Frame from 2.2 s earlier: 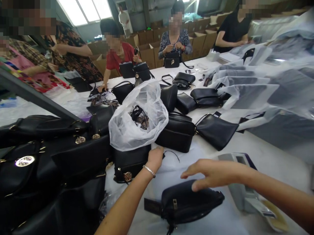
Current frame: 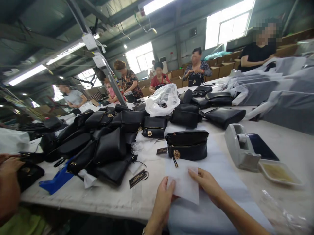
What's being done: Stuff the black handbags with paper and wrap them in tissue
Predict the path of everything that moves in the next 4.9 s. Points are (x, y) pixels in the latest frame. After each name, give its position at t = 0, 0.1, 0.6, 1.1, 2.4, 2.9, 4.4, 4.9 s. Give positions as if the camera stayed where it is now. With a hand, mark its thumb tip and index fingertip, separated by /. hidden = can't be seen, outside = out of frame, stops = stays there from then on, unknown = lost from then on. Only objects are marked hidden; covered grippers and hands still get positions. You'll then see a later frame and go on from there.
small white tissue piece: (183, 181) (185, 181) (192, 173) (177, 164) (174, 173) (172, 165) (173, 171) (173, 171)
left hand: (173, 179)/(176, 177) (170, 171)/(169, 167) (173, 153)/(169, 151) (174, 162)/(171, 156) (171, 162)/(176, 165) (171, 162)/(174, 160) (177, 164)/(176, 164) (177, 162)/(175, 162)
right hand: (190, 169)/(186, 172) (190, 170)/(187, 173) (193, 163)/(190, 160) (175, 155)/(173, 159) (176, 160)/(175, 160) (172, 158)/(176, 165) (195, 155)/(193, 157) (250, 145)/(248, 148)

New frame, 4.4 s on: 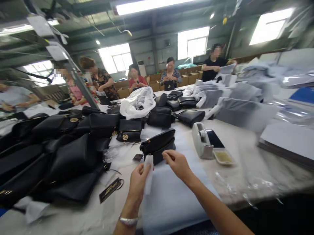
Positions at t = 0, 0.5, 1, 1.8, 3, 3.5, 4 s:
right hand: (168, 153)/(166, 155) (208, 139)/(207, 141) (213, 153)/(210, 153) (208, 154)/(209, 156) (148, 159)/(152, 165) (149, 158)/(155, 164) unknown

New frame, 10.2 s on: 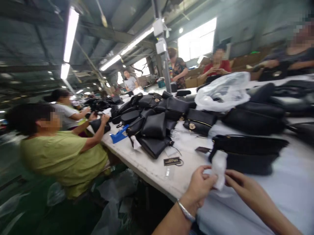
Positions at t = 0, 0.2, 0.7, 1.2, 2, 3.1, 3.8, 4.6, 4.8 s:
black handbag with gold charm: (248, 154) (248, 154) (248, 154) (248, 154) (259, 144) (267, 172) (260, 176) stops
small white tissue piece: (219, 169) (220, 172) (221, 167) (212, 161) (218, 153) (235, 183) hidden hidden hidden
large white tissue sheet: (275, 193) (275, 193) (275, 193) (275, 193) (275, 193) (275, 193) (275, 193) (269, 151) (267, 142)
left hand: (221, 178)/(213, 169) (222, 178)/(213, 167) (223, 175)/(212, 164) (209, 167)/(209, 159) (244, 193)/(247, 193) (242, 191)/(216, 156) (229, 185)/(229, 161) (233, 186)/(231, 160) (233, 186)/(232, 160)

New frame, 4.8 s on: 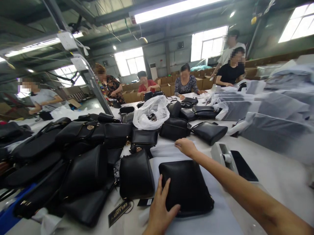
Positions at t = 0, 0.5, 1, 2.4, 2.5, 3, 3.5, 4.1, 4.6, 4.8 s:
large white tissue sheet: (182, 157) (174, 171) (177, 172) (188, 209) (187, 193) (184, 186) (182, 184) stops
left hand: (174, 208)/(169, 180) (160, 189)/(156, 175) (188, 198)/(187, 179) (190, 196)/(188, 186) (190, 194)/(189, 189) unknown
right hand: (176, 146)/(176, 147) (195, 179)/(189, 181) (201, 189)/(191, 185) (216, 226)/(214, 228) (209, 203)/(210, 208) (195, 192)/(193, 176) (196, 182)/(193, 182) (192, 174)/(194, 175) (194, 173)/(194, 173) (194, 171)/(193, 170)

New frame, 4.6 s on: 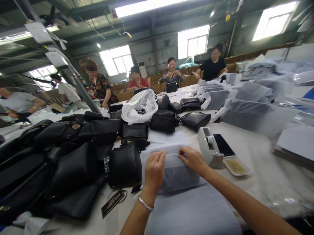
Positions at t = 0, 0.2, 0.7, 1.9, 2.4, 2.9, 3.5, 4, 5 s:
left hand: (165, 160)/(169, 153) (176, 172)/(178, 163) (174, 172)/(178, 161) (174, 171)/(178, 161) (175, 172)/(178, 161) (175, 172)/(178, 161) (174, 171)/(177, 161) (174, 171)/(177, 161) (169, 166)/(170, 154)
right hand: (181, 155)/(180, 155) (181, 153)/(180, 153) (219, 147)/(218, 151) (206, 161)/(205, 164) (179, 154)/(180, 152) (193, 136)/(194, 137) (218, 148)/(216, 150) (219, 161)/(218, 164) (203, 164)/(202, 165)

